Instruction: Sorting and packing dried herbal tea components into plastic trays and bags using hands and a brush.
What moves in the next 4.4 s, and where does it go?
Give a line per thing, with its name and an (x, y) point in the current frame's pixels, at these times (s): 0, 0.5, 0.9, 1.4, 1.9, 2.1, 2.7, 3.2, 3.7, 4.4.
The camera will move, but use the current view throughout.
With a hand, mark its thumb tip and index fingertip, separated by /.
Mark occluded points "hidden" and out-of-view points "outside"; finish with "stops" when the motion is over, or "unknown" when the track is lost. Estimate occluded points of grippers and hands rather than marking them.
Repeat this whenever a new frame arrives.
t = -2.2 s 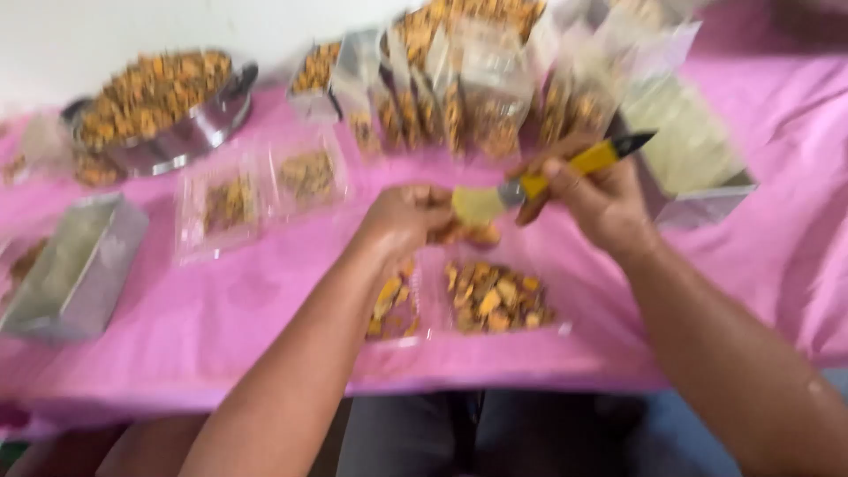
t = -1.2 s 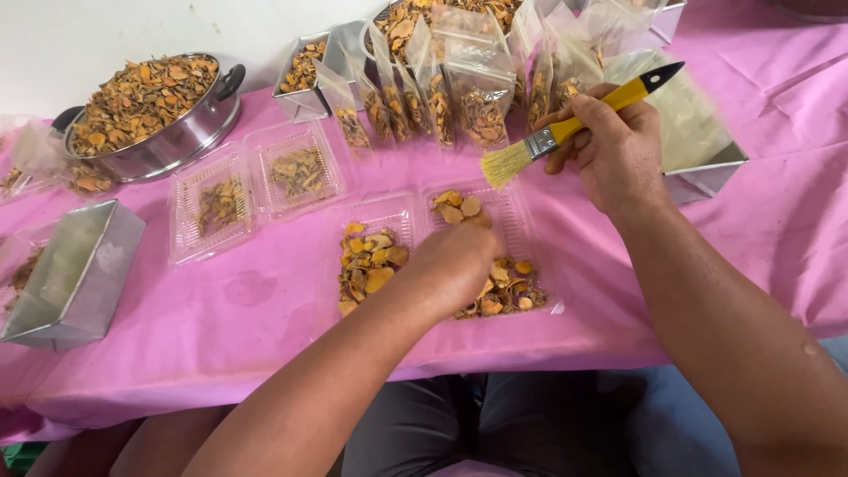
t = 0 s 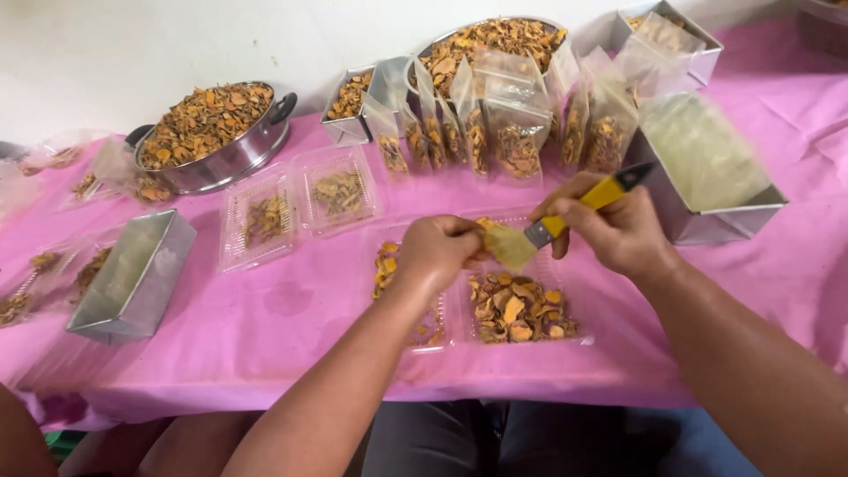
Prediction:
yellow-handled paintbrush: (570, 215) (571, 193) (613, 163) (613, 163) (613, 164) (600, 176) (574, 201) (559, 187) (607, 149) (609, 155)
round orange herb slice: (484, 227) (495, 230) (504, 223) (531, 229) stops
curled dried herb piece: hidden hidden hidden hidden (511, 255) (493, 236) (484, 223) (488, 196) (494, 224) hidden
left hand: (480, 241)/(482, 232) (484, 230)/(485, 222) (502, 222)/(507, 220) (501, 291)/(503, 305) (504, 271)/(518, 271) (503, 255)/(506, 227) (478, 227)/(476, 197) (481, 200)/(477, 175) (492, 224)/(491, 201) (513, 277)/(516, 265)
right hand: (552, 202)/(542, 208) (563, 168)/(558, 176) (620, 138)/(612, 145) (613, 135)/(611, 151) (618, 143)/(608, 155) (599, 150)/(591, 160) (560, 190)/(552, 195) (560, 164)/(551, 174) (621, 125)/(625, 128) (619, 134)/(622, 135)

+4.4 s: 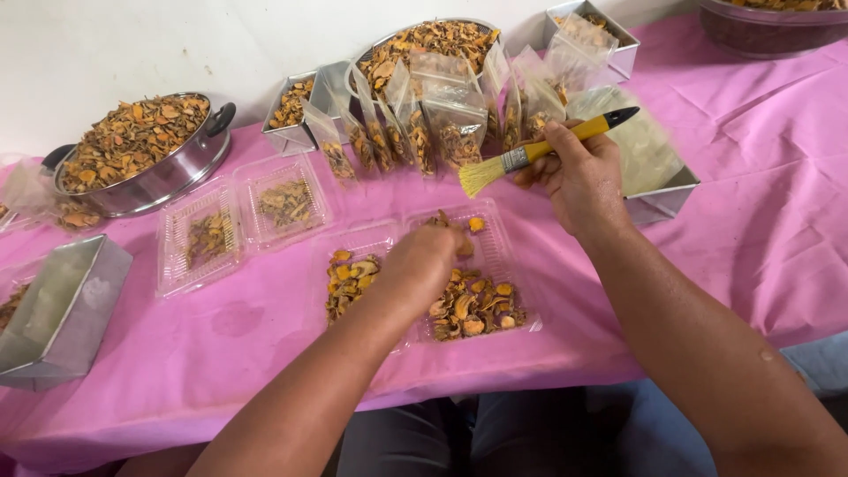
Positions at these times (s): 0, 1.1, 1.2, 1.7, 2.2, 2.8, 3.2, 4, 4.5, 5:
yellow-handled paintbrush: (542, 150) (522, 185) (519, 198) (506, 195) (521, 170) (523, 173) (525, 174) (522, 176) (543, 165) (520, 185)
left hand: (464, 274)/(466, 261) (451, 243)/(448, 228) (442, 241)/(440, 228) (436, 237)/(432, 228) (432, 229)/(429, 219) (462, 279)/(466, 281) (481, 308)/(479, 304) (471, 290)/(483, 290) (454, 267)/(455, 246) (452, 261)/(445, 244)
right hand: (549, 130)/(552, 130) (513, 164)/(508, 172) (512, 177)/(505, 189) (501, 178)/(492, 188) (509, 160)/(504, 163) (515, 167)/(505, 168) (515, 166)/(505, 173) (512, 167)/(503, 173) (533, 146)/(527, 157) (505, 170)/(497, 179)

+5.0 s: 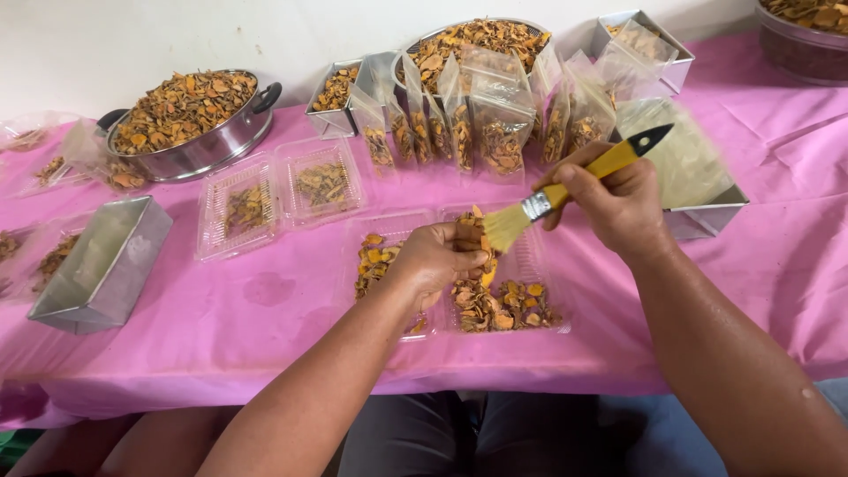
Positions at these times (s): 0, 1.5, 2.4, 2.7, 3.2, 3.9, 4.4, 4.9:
yellow-handled paintbrush: (571, 187) (562, 192) (591, 152) (609, 151) (608, 154) (602, 162) (609, 159) (556, 211)
long orange herb slice: (488, 262) (486, 253) (472, 224) (495, 205) hidden hidden hidden hidden
left hand: (486, 258)/(481, 240) (482, 251)/(475, 223) (468, 223)/(456, 195) (491, 218)/(500, 206) (486, 267)/(480, 272) (461, 292)/(466, 297) (465, 289)/(480, 297) (474, 275)/(477, 262)
right hand: (558, 170)/(548, 179) (547, 180)/(539, 191) (602, 132)/(603, 136) (610, 130)/(613, 135) (612, 127)/(615, 145) (603, 139)/(598, 142) (608, 134)/(603, 138) (543, 196)/(537, 200)

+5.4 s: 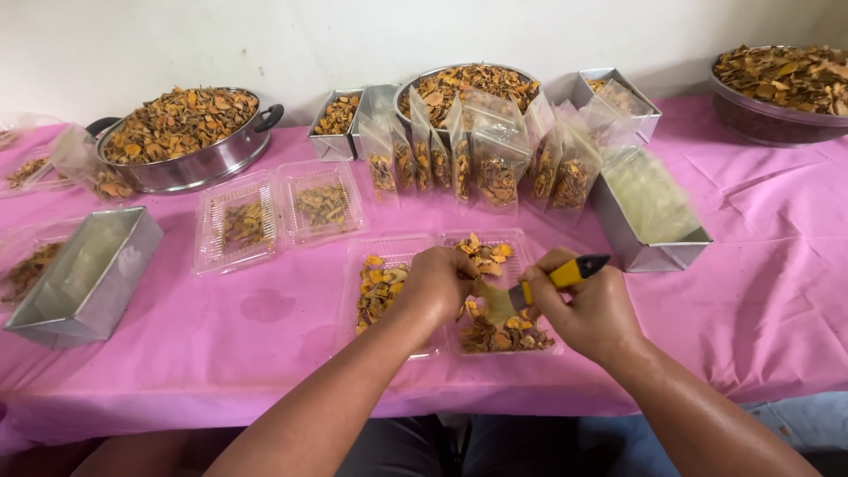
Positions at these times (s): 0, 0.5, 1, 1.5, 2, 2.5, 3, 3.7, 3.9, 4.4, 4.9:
yellow-handled paintbrush: (541, 286) (546, 280) (577, 282) (700, 199) (597, 258) (576, 292) (571, 294) (584, 262) (599, 212) (583, 231) (582, 235)
dark brown herb piece: (477, 285) (476, 284) (484, 281) (482, 274) (486, 278) (482, 278) (482, 279) (487, 262) (472, 246) hidden hidden
left hand: (479, 294)/(484, 282) (479, 292)/(488, 281) (483, 284)/(485, 271) (475, 276)/(480, 265) (480, 279)/(480, 265) (485, 278)/(482, 263) (486, 284)/(488, 268) (483, 268)/(481, 250) (472, 247)/(478, 235) (483, 255)/(485, 240) (498, 268)/(496, 268)
right hand: (527, 276)/(523, 283) (524, 268)/(518, 271) (570, 261)/(555, 266) (709, 176)/(698, 193) (590, 242)/(575, 242) (561, 276)/(552, 280) (546, 287)/(545, 280) (573, 250)/(571, 249) (588, 201)/(592, 202) (576, 226)/(572, 226) (579, 225)/(575, 225)

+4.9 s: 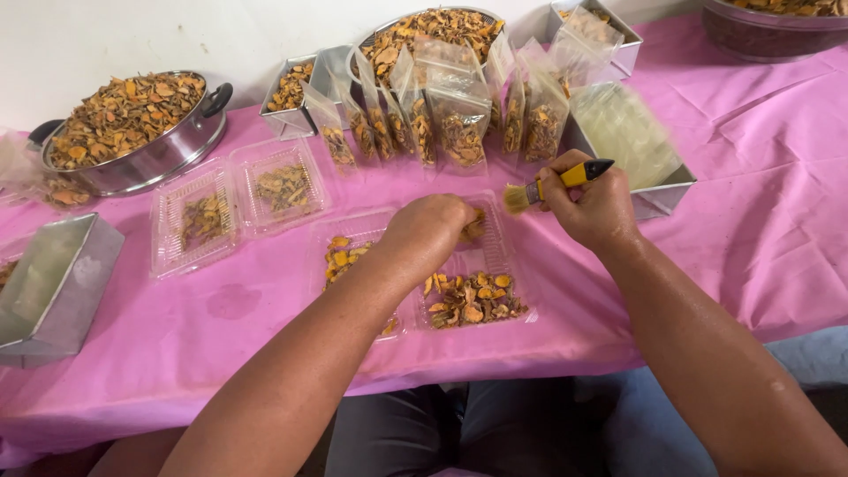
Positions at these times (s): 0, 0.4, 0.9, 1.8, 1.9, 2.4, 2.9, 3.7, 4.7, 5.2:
yellow-handled paintbrush: (554, 186) (555, 185) (555, 186) (494, 217) (492, 220) (490, 223) (488, 222) (492, 223) stops
left hand: (468, 232)/(466, 233) (470, 276)/(481, 279) (441, 296)/(478, 284) (425, 284)/(432, 285) (424, 283)/(432, 284) (429, 282)/(438, 285) (441, 291)/(445, 298) (474, 300)/(485, 292) (478, 292)/(489, 300) (482, 299)/(495, 300)
right hand: (549, 176)/(545, 176) (543, 178)/(542, 177) (539, 177)/(537, 180) (479, 236)/(471, 217) (477, 240)/(473, 219) (475, 245)/(475, 224) (477, 249)/(475, 226) (475, 243)/(473, 223) (481, 240)/(474, 222) (483, 240)/(475, 222)

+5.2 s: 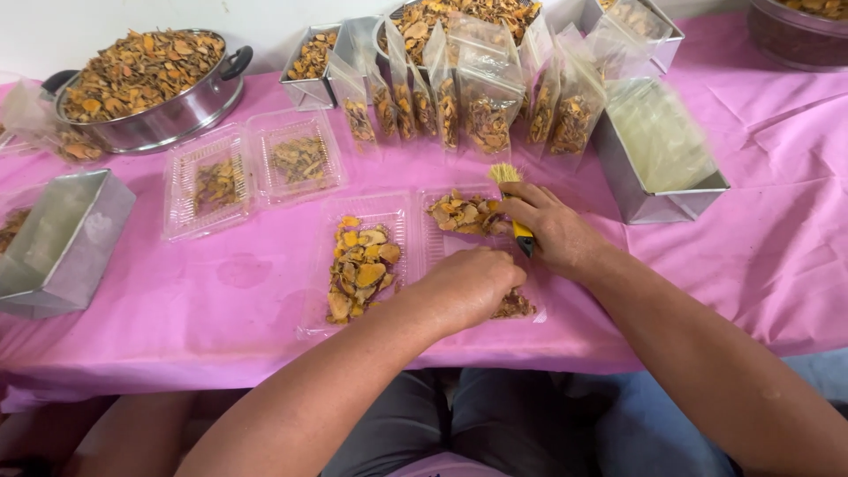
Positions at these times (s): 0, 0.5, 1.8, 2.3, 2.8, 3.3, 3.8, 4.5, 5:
yellow-handled paintbrush: (515, 211) (519, 212) (523, 212) (526, 208) (537, 194) (575, 240) (540, 247) (544, 164) (546, 166)
dried herb fragment: hidden hidden hidden hidden (479, 261) (468, 230) (455, 229) (457, 205) hidden
left hand: (497, 292)/(510, 294) (490, 298)/(515, 306) (474, 295)/(489, 300) (472, 281)/(484, 283) (476, 277)/(490, 264) (468, 259)/(468, 226) (460, 246)/(461, 211) (465, 213)/(468, 176) (471, 195)/(473, 179)
right hand: (501, 232)/(495, 213) (501, 232)/(497, 214) (502, 223)/(501, 209) (504, 218)/(499, 204) (518, 201)/(515, 192) (566, 235)/(536, 224) (519, 235)/(501, 235) (528, 159)/(528, 149) (533, 159)/(531, 157)

